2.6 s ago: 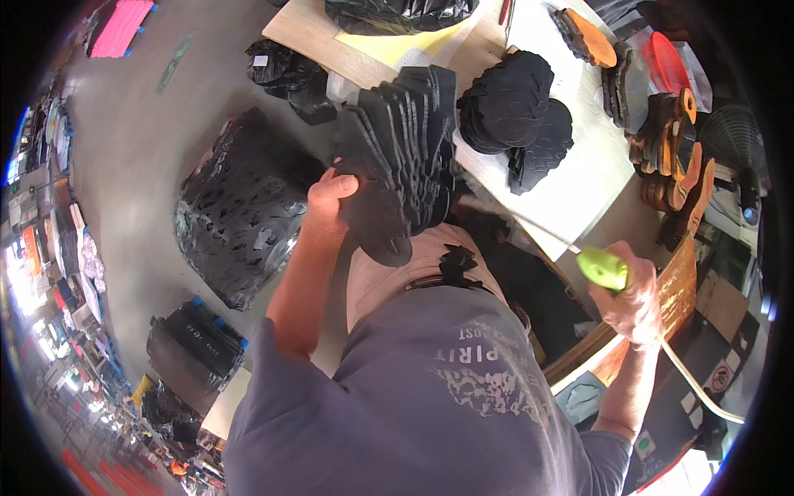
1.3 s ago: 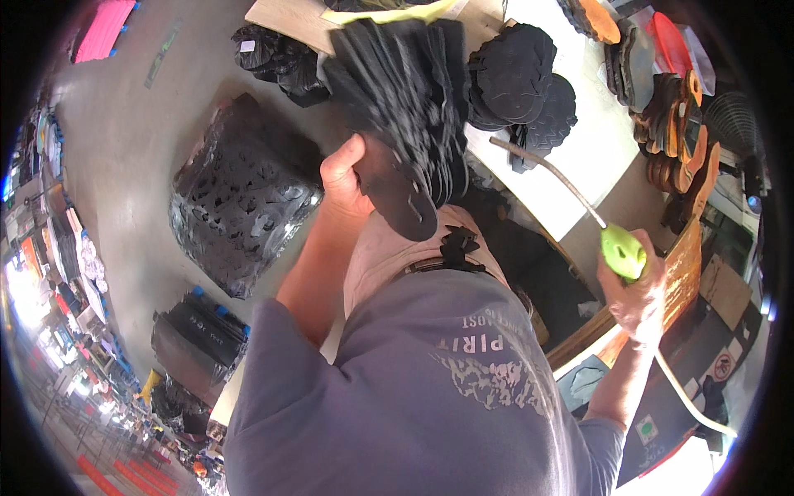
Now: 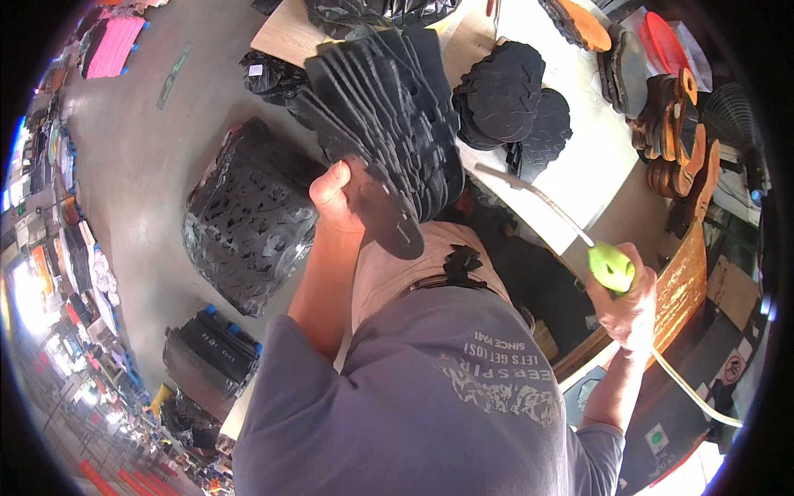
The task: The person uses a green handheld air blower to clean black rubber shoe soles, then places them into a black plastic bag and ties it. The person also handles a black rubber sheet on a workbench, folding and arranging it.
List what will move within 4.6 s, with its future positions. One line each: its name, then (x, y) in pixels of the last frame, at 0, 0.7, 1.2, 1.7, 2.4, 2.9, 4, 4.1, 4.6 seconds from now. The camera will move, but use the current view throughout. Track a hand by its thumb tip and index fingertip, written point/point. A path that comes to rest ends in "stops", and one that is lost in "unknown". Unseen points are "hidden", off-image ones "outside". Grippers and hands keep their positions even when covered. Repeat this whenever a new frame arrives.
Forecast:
green air blower gun: (609, 265) (663, 251) (604, 267) (626, 270) (598, 297) stops
stack of black rubber soles: (385, 134) (425, 216) (449, 238) (447, 199) (526, 226) (544, 247) (587, 188) (588, 183) (562, 125)
left hand: (323, 172)/(364, 123) (371, 237)/(409, 179) (411, 253)/(447, 214) (376, 232)/(423, 173) (445, 226)/(480, 204) (500, 244)/(510, 225) (536, 185)/(534, 168) (535, 178)/(533, 166) (517, 175)/(523, 177)
right hand: (593, 267)/(603, 260) (639, 260)/(641, 248) (607, 280)/(608, 261) (618, 278)/(619, 263) (595, 262)/(594, 185) (591, 204)/(560, 183) (588, 211)/(575, 162) (594, 201)/(582, 151) (554, 123)/(551, 97)

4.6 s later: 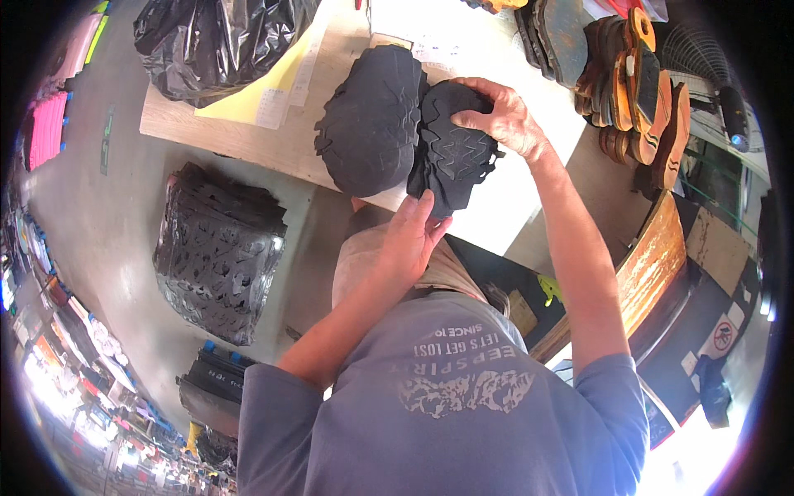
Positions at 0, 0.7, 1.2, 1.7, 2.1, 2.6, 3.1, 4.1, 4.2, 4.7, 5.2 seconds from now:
stack of black rubber soles: (454, 145) (464, 131) (464, 131) (464, 131) (464, 131) hidden hidden hidden hidden hidden hidden
stack of black rubber soles: (370, 122) (372, 118) (360, 119) (367, 168) (465, 190) (453, 149) stops
black plastic bag: hidden hidden hidden hidden hidden hidden hidden (715, 430) (715, 430) (715, 390) (708, 415)
left hand: (426, 197)/(435, 193) (343, 143)/(320, 117) (341, 147)/(315, 120) (337, 180)/(351, 149) (450, 221)/(468, 218) (438, 222)/(445, 197) (391, 128)/(355, 72) (482, 141)/(490, 117) (492, 148)/(497, 130) (573, 210)/(572, 203) (581, 229)/(580, 223)
right hand: (460, 123)/(455, 86) (389, 146)/(418, 119) (371, 154)/(399, 119) (408, 207)/(429, 147) (511, 175)/(502, 136) (486, 118)/(509, 79) (466, 127)/(496, 123) outside (663, 477)/(664, 466) (705, 395)/(700, 390) (700, 436)/(702, 424)

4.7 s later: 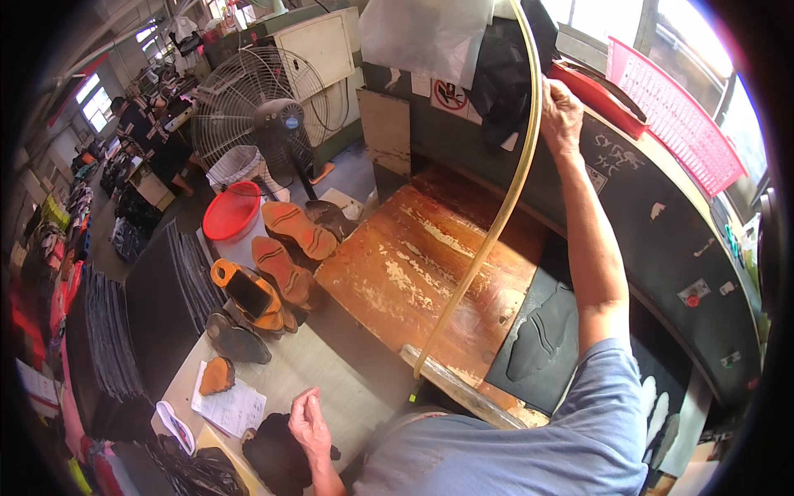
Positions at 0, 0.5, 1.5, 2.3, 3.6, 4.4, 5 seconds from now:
black plastic bag: (509, 68) (527, 72) (439, 402) (342, 489) (298, 442) (309, 443) (340, 406)
left hand: (310, 398)/(313, 392) (320, 395)/(323, 389) (414, 412)/(422, 387) outside/(322, 484) (296, 445)/(304, 427) (334, 443)/(348, 438) (286, 478)/(280, 472)
right hand: (530, 78)/(533, 89) (572, 54)/(559, 61) (413, 483)/(406, 476) (336, 442)/(326, 424) (330, 434)/(327, 421) (345, 448)/(339, 441) (352, 328)/(345, 328)

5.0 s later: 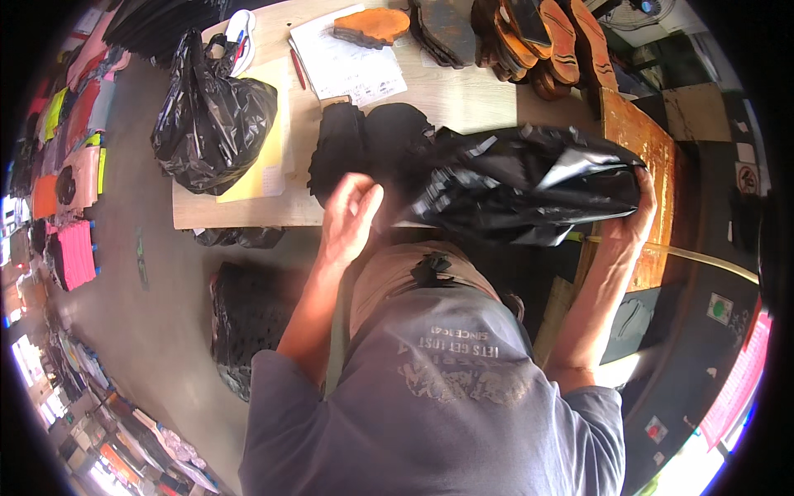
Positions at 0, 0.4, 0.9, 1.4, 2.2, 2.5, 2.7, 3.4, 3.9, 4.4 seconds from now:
black plastic bag: (527, 184) (481, 200) (501, 194) (407, 215) (448, 192) (432, 171) (410, 179) (425, 193) (459, 201) (403, 155)
left hand: (377, 187)/(374, 172) (453, 152)/(456, 111) (449, 233)/(436, 198) (340, 191)/(344, 164) (384, 220)/(397, 179) (368, 209)/(362, 176) (335, 178)/(328, 159) (334, 217)/(318, 195) (364, 278)/(366, 253) (374, 192)/(372, 173)
right hand: (635, 167)/(628, 157) (513, 224)/(550, 217) (583, 161)/(589, 138) (498, 231)/(501, 195) (513, 172)/(504, 136) (513, 160)/(502, 125) (491, 180)/(486, 151) (520, 192)/(516, 166) (520, 152)/(528, 130) (419, 127)/(400, 88)

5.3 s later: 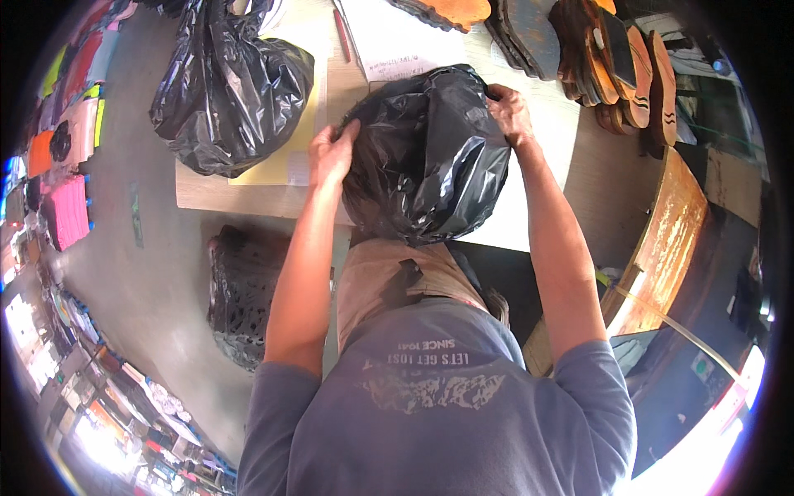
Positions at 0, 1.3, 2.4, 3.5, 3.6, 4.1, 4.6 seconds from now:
black plastic bag: (427, 155) (431, 165) (429, 166) (432, 171) stops
left hand: (356, 124)/(356, 132) (365, 225)/(370, 218) (361, 210)/(349, 218) (368, 130)/(366, 131) (369, 128)/(366, 131) (366, 115)/(363, 116) (350, 173)/(344, 174)
right hand: (476, 94)/(483, 91) (487, 221)/(483, 211) (461, 246)/(470, 242) (512, 162)/(506, 165) (517, 162)/(508, 174) (516, 150)/(507, 153) (499, 194)/(490, 194)

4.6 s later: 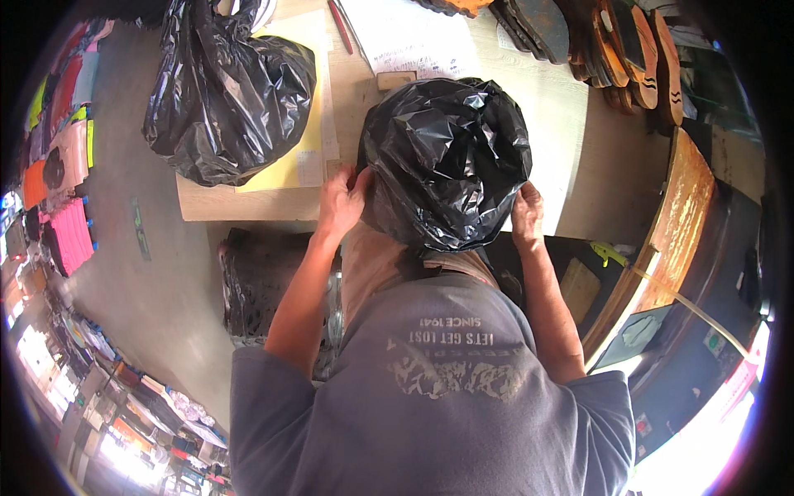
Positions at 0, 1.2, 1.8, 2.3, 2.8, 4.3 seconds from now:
left hand: (363, 168)/(355, 170) (384, 215)/(386, 222) (372, 142)/(370, 141) (362, 116)/(356, 110) (360, 113)/(356, 111) (364, 111)/(365, 112)
right hand: (514, 178)/(504, 178) (456, 226)/(458, 233) (525, 174)/(511, 182) (529, 159)/(518, 160) (534, 146)/(527, 148) (522, 132)/(515, 144)

